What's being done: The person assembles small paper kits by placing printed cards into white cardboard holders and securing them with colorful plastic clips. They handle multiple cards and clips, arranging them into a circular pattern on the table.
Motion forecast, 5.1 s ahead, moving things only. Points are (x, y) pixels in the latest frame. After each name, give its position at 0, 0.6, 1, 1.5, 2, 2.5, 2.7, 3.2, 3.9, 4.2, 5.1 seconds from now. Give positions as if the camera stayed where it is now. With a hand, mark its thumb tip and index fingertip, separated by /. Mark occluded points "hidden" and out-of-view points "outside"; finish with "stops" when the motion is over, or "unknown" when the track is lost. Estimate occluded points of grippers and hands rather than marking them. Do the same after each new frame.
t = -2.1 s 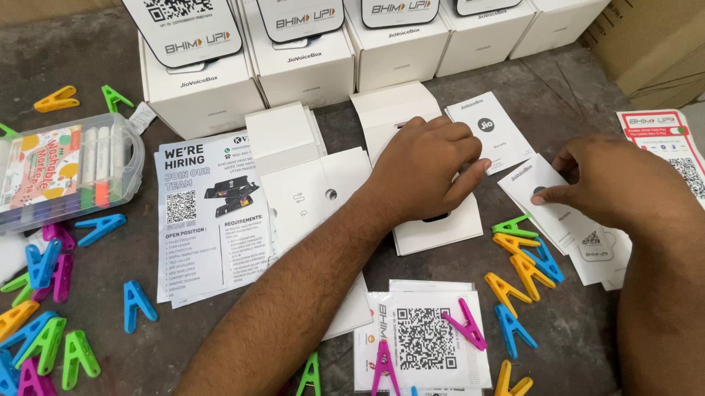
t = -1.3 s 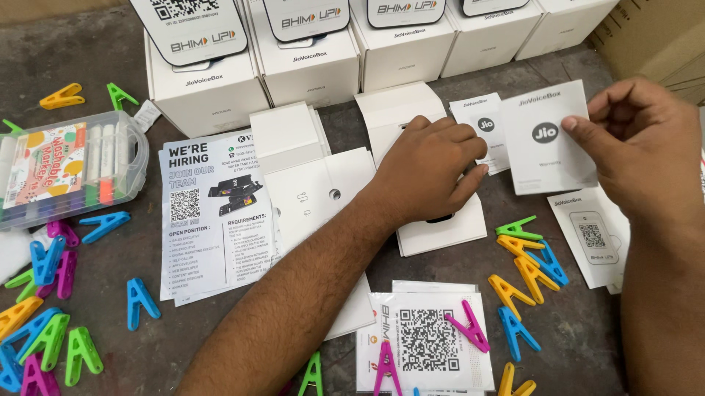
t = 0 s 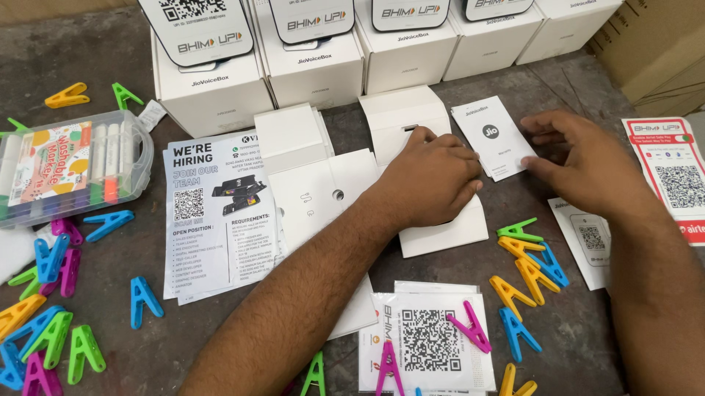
white JioVoiceBox booklet with QR code: (592, 239) (592, 239) (592, 239) (592, 239) (592, 239) (589, 238) (587, 238) (572, 232) (526, 133) (509, 121) (495, 140)
left hand: (475, 187)/(470, 182) (479, 187)/(477, 180) (490, 190)/(478, 179) (491, 189)/(477, 181) (499, 194)/(482, 179) (497, 191)/(479, 180) (498, 192)/(477, 181) (506, 198)/(505, 167) (486, 134)/(481, 135) (473, 120)/(468, 120) (505, 193)/(483, 176)
right hand: (524, 163)/(527, 126) (520, 177)/(525, 133) (519, 177)/(525, 133) (533, 183)/(533, 136) (573, 219)/(569, 204) (576, 228)/(570, 192) (578, 227)/(572, 195) (562, 210)/(573, 197) (559, 138)/(567, 124) (564, 127)/(566, 119) (545, 148)/(548, 145)

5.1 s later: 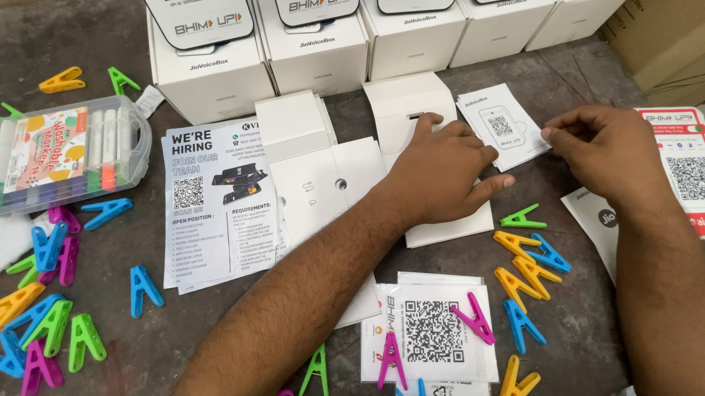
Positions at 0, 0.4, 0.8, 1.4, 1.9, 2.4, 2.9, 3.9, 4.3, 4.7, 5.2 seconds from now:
white Jio warranty card: (603, 223) (603, 223) (603, 223) (603, 223) (617, 229) (585, 215) (584, 214) (547, 149) (527, 101) (511, 112) (505, 124)
left hand: (508, 183)/(486, 164) (510, 183)/(491, 153) (507, 182)/(484, 160) (508, 182)/(489, 157) (514, 175)/(490, 162) (513, 173)/(488, 164) (512, 171)/(487, 162) (508, 151)/(496, 144) (484, 112)/(475, 101) (494, 156)/(495, 135) (500, 179)/(486, 171)
right hand: (550, 136)/(553, 133) (541, 149)/(549, 128) (533, 165)/(546, 124) (533, 165)/(544, 135) (591, 212)/(583, 162) (574, 213)/(579, 158) (572, 211)/(582, 164) (533, 151)/(578, 77) (562, 118)/(585, 88) (546, 120)/(554, 107) (537, 139)/(551, 123)

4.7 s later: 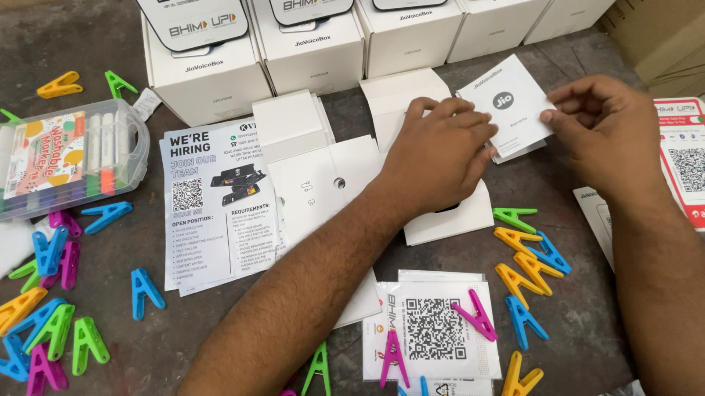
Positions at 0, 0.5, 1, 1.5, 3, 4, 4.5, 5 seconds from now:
white JioVoiceBox booklet with QR code: (599, 223) (599, 223) (599, 223) (599, 223) (604, 213) (596, 246) stops
left hand: (492, 150)/(493, 129) (499, 173)/(485, 166) (498, 177)/(485, 165) (504, 167)/(512, 125) (505, 167)/(504, 142) (502, 169)/(497, 155) stops
right hand: (545, 113)/(552, 100) (536, 132)/(550, 116) (534, 142)/(546, 120) (590, 191)/(609, 157) (580, 205)/(597, 149) (579, 214)/(591, 185) (582, 208)/(588, 198) (582, 195)/(581, 196)

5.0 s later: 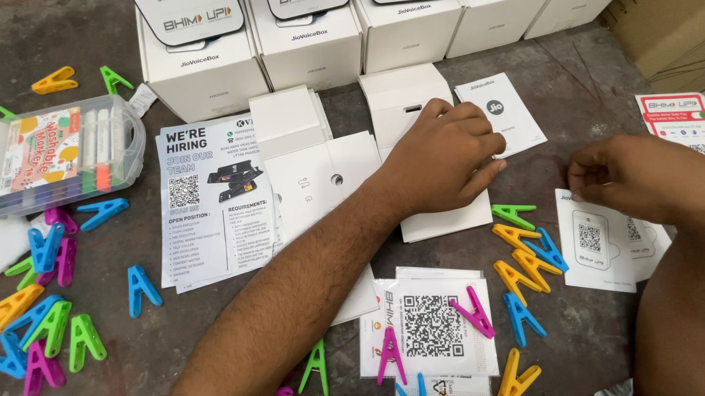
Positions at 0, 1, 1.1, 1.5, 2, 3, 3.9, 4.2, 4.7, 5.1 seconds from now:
white JioVoiceBox booklet with QR code: (593, 239) (544, 210) (526, 197) (529, 159) (502, 152) (520, 198) (548, 190) (548, 190) (542, 194) (586, 145)
left hand: (498, 166)/(492, 155) (521, 198)/(497, 167) (522, 177)/(521, 156) (508, 131)/(511, 119) (493, 129)/(493, 112) (496, 176)/(530, 120) (492, 131)/(494, 101) (491, 152)/(498, 132) (493, 159)/(499, 143) (477, 152)/(492, 129)
right hand: (580, 192)/(579, 193) (532, 161)/(542, 159) (529, 149)/(545, 150) (533, 139)/(578, 72) (585, 110)/(615, 108) (552, 160)/(558, 163) (605, 107)/(608, 108) (553, 157)/(565, 136) (543, 205)/(566, 164) (606, 121)/(612, 117)

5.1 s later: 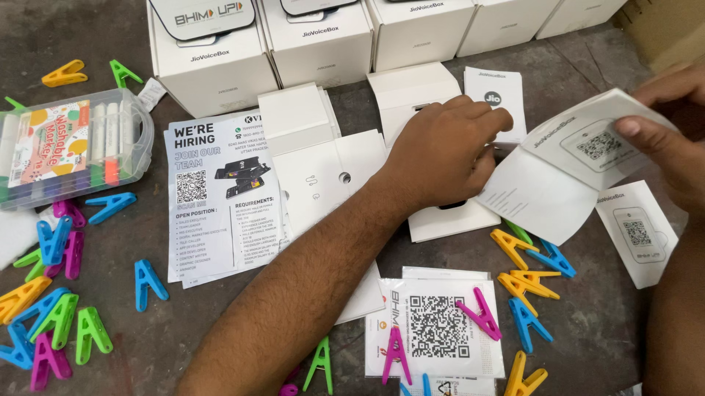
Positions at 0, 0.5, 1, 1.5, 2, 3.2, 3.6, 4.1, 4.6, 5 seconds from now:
white JioVoiceBox booklet with QR code: (598, 145) (590, 106) (613, 98) (541, 120) (557, 106) (499, 106) (498, 107) (502, 106) (503, 109) (508, 113)
left hand: (485, 151)/(500, 127) (515, 179)/(530, 59) (511, 111)/(465, 72) (533, 142)/(504, 103) (517, 131)/(510, 110) (503, 174)/(500, 105) (498, 167)/(496, 102) (502, 164)/(498, 96) (504, 166)/(500, 105) (511, 190)/(521, 121)
right hand: (618, 121)/(624, 117) (619, 98)/(630, 88) (660, 70)/(646, 52) (569, 130)/(585, 87) (559, 117)/(575, 75) (527, 130)/(541, 97) (524, 135)/(540, 96) (533, 133)/(548, 101) (536, 133)/(545, 98) (543, 130)/(558, 96)

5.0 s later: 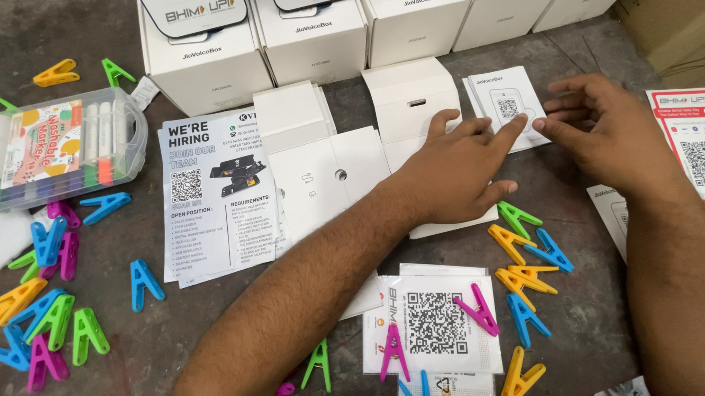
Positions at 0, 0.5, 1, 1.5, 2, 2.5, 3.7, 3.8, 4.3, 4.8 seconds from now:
white JioVoiceBox booklet with QR code: (611, 217) (611, 217) (611, 217) (611, 217) (611, 217) (632, 227) (590, 188) (590, 189) (593, 191) (585, 162)
left hand: (511, 187)/(520, 117) (498, 175)/(510, 127) (498, 174)/(506, 139) (497, 175)/(506, 146) (497, 170)/(501, 151) (505, 166)/(504, 153) (511, 160)/(505, 154) (509, 160)/(504, 155) (511, 160)/(506, 155) (539, 191)/(537, 124)
right hand: (542, 126)/(557, 90) (536, 129)/(551, 95) (536, 151)/(548, 95) (537, 151)/(549, 96) (533, 147)/(546, 95) (593, 189)/(616, 138) (561, 179)/(593, 136) (562, 180)/(594, 132) (556, 180)/(584, 152) (578, 140)/(591, 129)

